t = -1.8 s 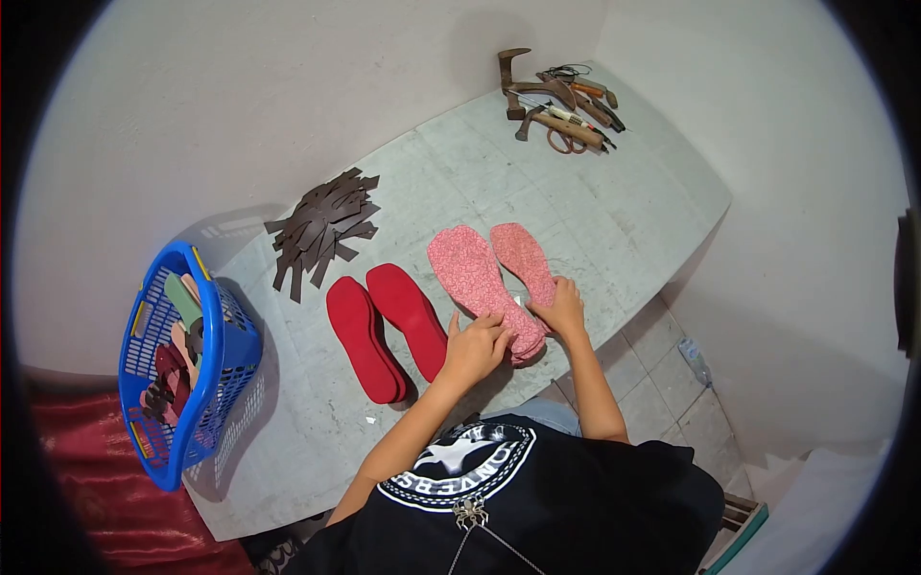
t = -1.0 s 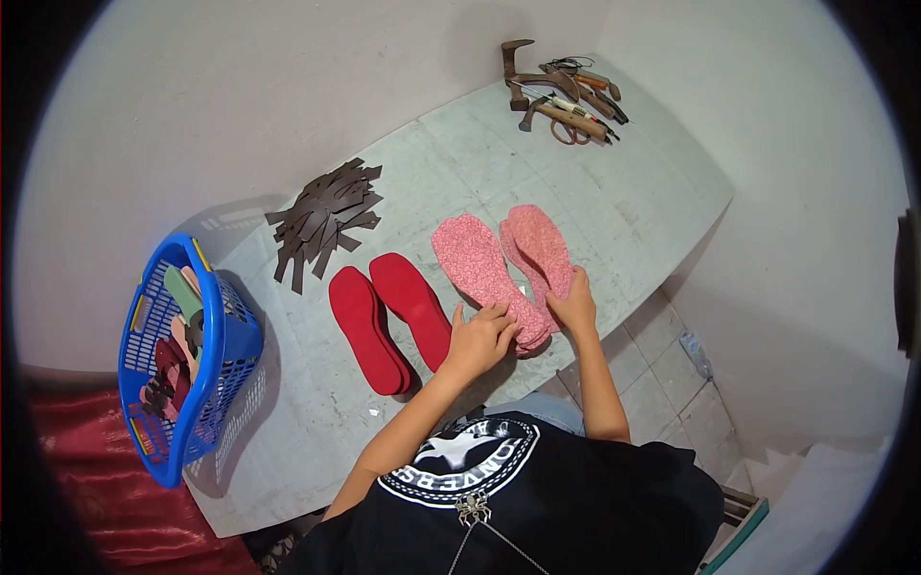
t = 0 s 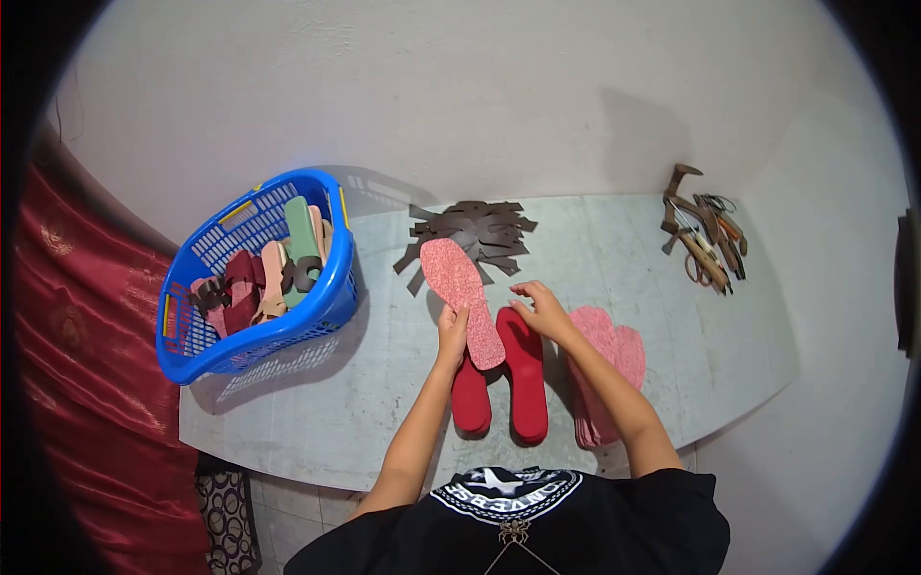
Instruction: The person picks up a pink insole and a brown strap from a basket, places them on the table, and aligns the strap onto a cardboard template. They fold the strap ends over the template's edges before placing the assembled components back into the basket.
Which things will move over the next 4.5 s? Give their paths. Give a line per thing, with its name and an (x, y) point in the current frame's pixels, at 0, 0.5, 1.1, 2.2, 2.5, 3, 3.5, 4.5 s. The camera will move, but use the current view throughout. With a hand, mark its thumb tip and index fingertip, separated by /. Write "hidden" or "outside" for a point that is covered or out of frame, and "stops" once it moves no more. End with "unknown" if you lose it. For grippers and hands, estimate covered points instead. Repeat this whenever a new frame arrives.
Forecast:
pink patterned insole: (466, 300) (451, 296) (455, 297) (450, 387) (424, 407) (415, 395) (404, 403) (420, 419)
brown H-shaped strap: hidden (464, 226) (469, 239) (435, 337) (399, 362) (390, 359) (379, 367) (399, 389)
left hand: (466, 302)/(470, 293) (452, 299)/(453, 290) (455, 299)/(455, 291) (454, 387)/(438, 341) (411, 383)/(411, 352) (404, 370)/(411, 349) (386, 384)/(393, 365) (409, 398)/(409, 377)
right hand: (512, 301)/(515, 287) (467, 240)/(466, 218) (474, 246)/(472, 235) (429, 338)/(412, 309) (390, 365)/(370, 342) (378, 366)/(362, 343) (444, 344)/(442, 318) (430, 392)/(437, 359)

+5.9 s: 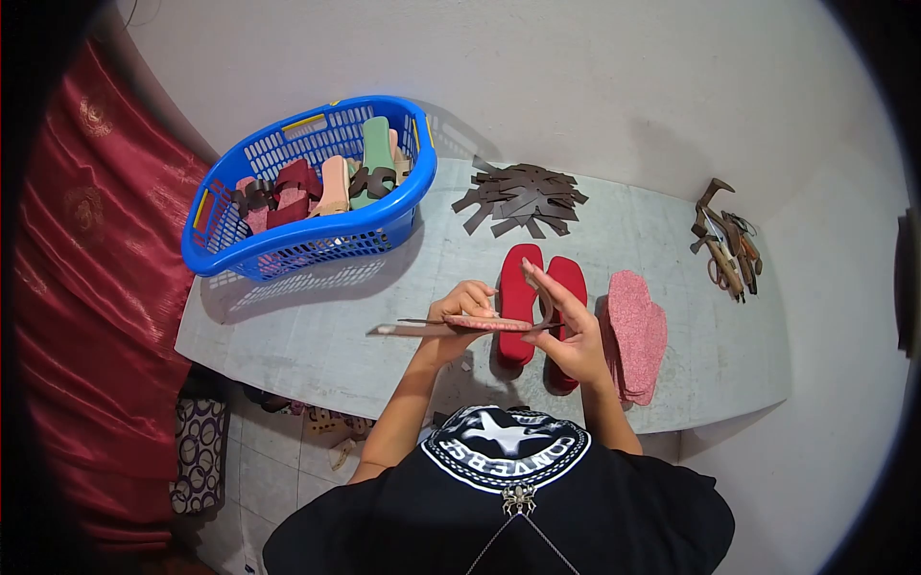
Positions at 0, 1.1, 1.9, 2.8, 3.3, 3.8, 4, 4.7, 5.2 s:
pink patterned insole: (486, 323) (502, 345) (511, 313) (528, 301) (531, 304) (532, 302) (532, 302) (524, 301) (523, 304)
brown H-shaped strap: (482, 331) (472, 358) (474, 325) (492, 322) (508, 350) stops
left hand: (496, 330)/(485, 318) (506, 351)/(502, 337) (491, 316)/(414, 317) (479, 341)/(481, 315) (479, 354)/(489, 348) (481, 354)/(492, 348) (485, 359)/(496, 353) (497, 367)/(509, 360) (497, 364)/(505, 364)
right hand: (524, 339)/(534, 271) (517, 365)/(520, 343) (518, 338)/(531, 327) (539, 344)/(535, 342) (542, 356)/(538, 355) (543, 355)/(543, 355) (543, 356)/(542, 356) (540, 360)/(534, 361) (540, 367)/(530, 365)

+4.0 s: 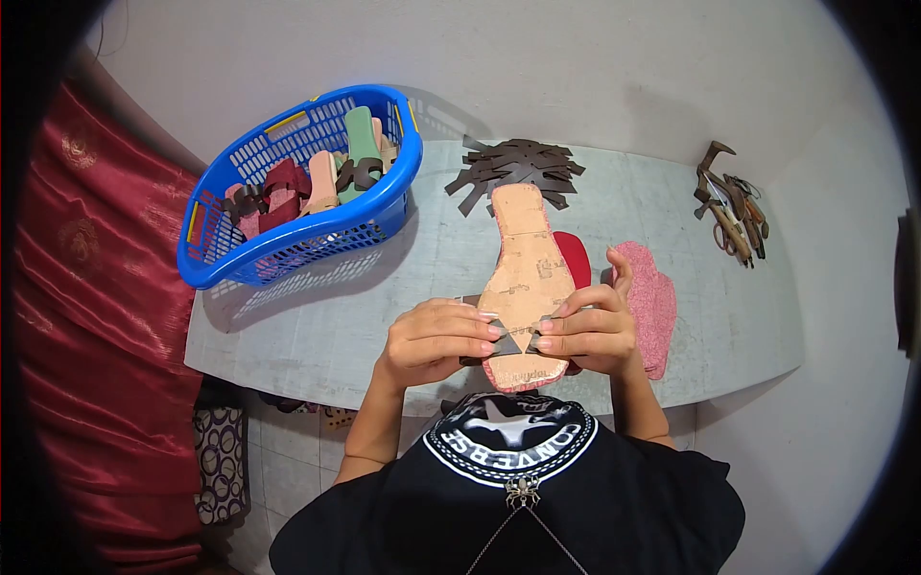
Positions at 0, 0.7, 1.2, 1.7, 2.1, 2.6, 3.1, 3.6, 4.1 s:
pink patterned insole: (525, 287) (517, 286) (516, 290) (536, 255) (524, 255) (519, 254) (514, 251) (500, 247) (510, 251)
brown H-shaped strap: (508, 341) (511, 338) (510, 340) (496, 320) (487, 326) (478, 326) (476, 325) (499, 331) (503, 335)
left hand: (481, 351)/(491, 345) (494, 359)/(505, 351) (494, 355)/(501, 356) (438, 304)/(388, 273) (437, 277)/(482, 275) (452, 275)/(488, 290) (468, 285)/(490, 295) (459, 278)/(477, 286) (470, 282)/(479, 289)
right hand: (542, 343)/(540, 344) (539, 348)/(532, 350) (539, 356)/(528, 354) (540, 342)/(536, 338) (532, 347)/(525, 344) (521, 344)/(513, 346) (518, 347)/(509, 349) (547, 335)/(549, 314) (569, 316)/(563, 295)

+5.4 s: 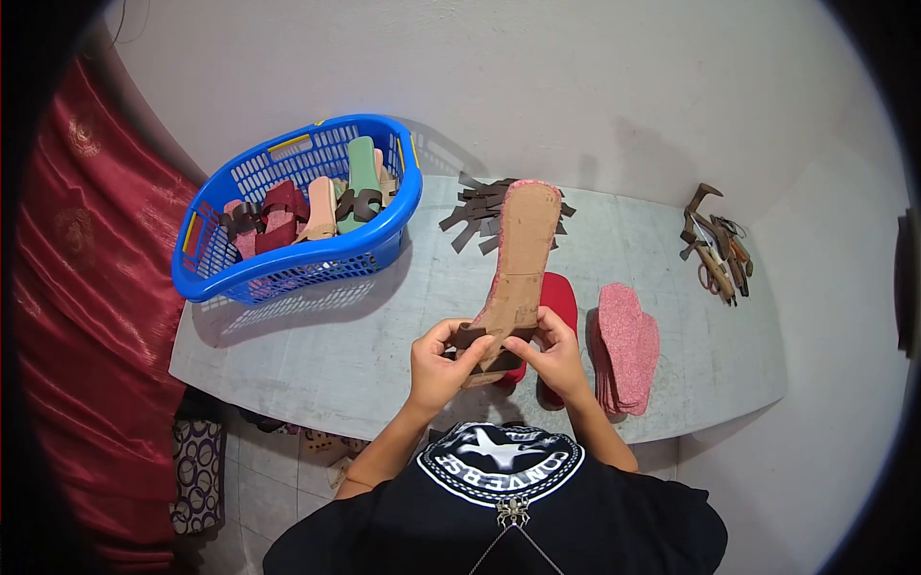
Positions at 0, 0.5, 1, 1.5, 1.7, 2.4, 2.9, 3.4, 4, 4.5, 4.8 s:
pink patterned insole: (518, 280) (505, 282) (477, 295) (415, 355) (384, 445) (255, 389) (176, 263) (228, 225) (247, 240) (242, 240) (239, 231)
brown H-shaped strap: (492, 346) (484, 346) (455, 355) (383, 401) (329, 393) (223, 354) (155, 239) (213, 205) (245, 225) stops
left hand: (485, 340)/(478, 327) (476, 336)/(463, 331) (450, 350)/(436, 343) (390, 405)/(372, 404) (345, 426)/(338, 436) (239, 395)/(204, 384) (186, 276)/(187, 272) (232, 234)/(226, 236) (252, 258)/(248, 258) (247, 256)/(236, 265) (253, 272)/(241, 256)
right hand: (509, 342)/(518, 311) (502, 329)/(503, 315) (475, 342)/(477, 328) (410, 386)/(408, 371) (380, 406)/(363, 393) (302, 410)/(291, 392) (236, 287)/(235, 274) (246, 268)/(248, 249) (248, 268)/(249, 250) (248, 268)/(249, 246) (271, 287)/(263, 255)

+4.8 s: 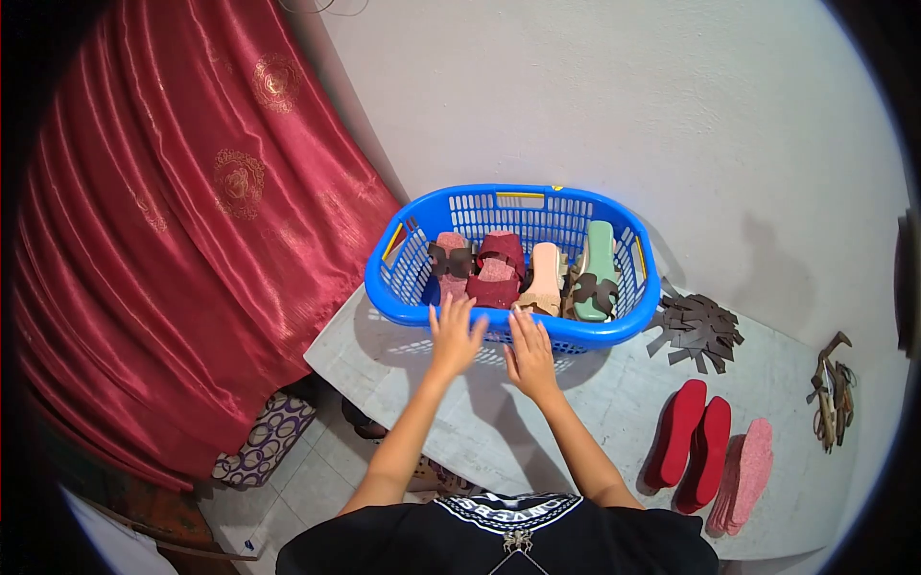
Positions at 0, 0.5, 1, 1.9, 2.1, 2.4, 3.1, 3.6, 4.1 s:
pink patterned insole: (764, 490) (764, 490) (764, 490) (753, 490) (755, 489) (791, 484) (693, 386) stops
left hand: (485, 323)/(474, 301) (604, 461)/(605, 431) (692, 520)/(711, 494) (735, 529)/(751, 507) (736, 526)/(752, 505) (745, 521)/(750, 500) (698, 384)/(701, 379) (694, 383)/(694, 376) (692, 385)/(692, 378)
right hand: (508, 348)/(515, 316) (626, 468)/(635, 448) (721, 517)/(733, 506) (735, 519)/(745, 525) (738, 517)/(746, 522) (765, 514)/(765, 517) (735, 408)/(731, 405) (709, 334)/(706, 314) (718, 315)/(712, 309)

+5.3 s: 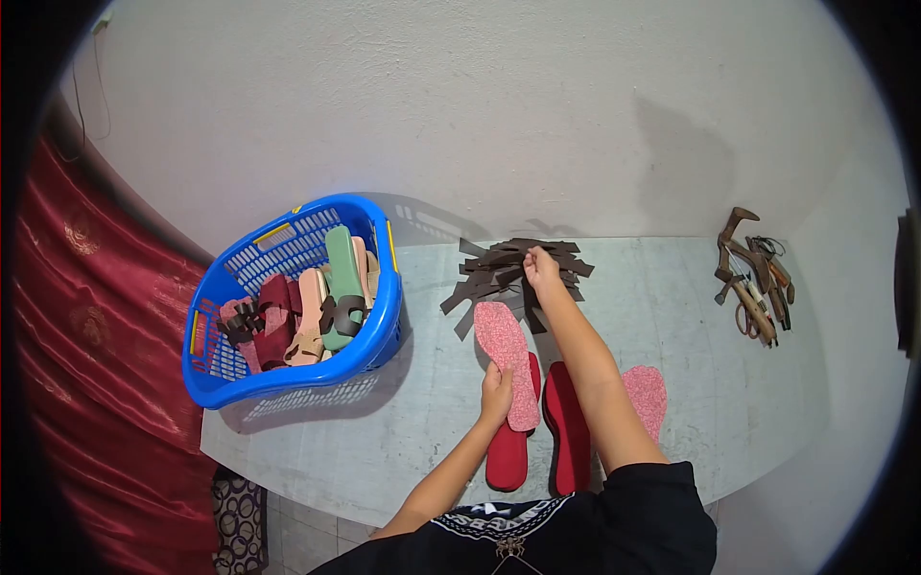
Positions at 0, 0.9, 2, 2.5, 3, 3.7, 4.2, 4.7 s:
pink patterned insole: (511, 362) (531, 451) (514, 465) (519, 480) (519, 481) (515, 487) stops
brown H-shaped strap: (530, 273) (543, 420) (538, 449) (526, 447) (526, 454) (510, 466) (506, 475) (507, 508)
left hand: (509, 363)/(510, 352) (526, 453)/(537, 424) (513, 471)/(526, 445) (520, 486)/(533, 455) (518, 490)/(532, 460) (515, 473)/(525, 455) (509, 469)/(518, 447) (506, 502)/(508, 484)
right hand: (528, 246)/(533, 246) (552, 376)/(519, 362) (561, 432)/(560, 423) (547, 427)/(546, 415) (548, 438)/(548, 426) (529, 465)/(527, 452) (523, 476)/(525, 458) (542, 506)/(582, 460)

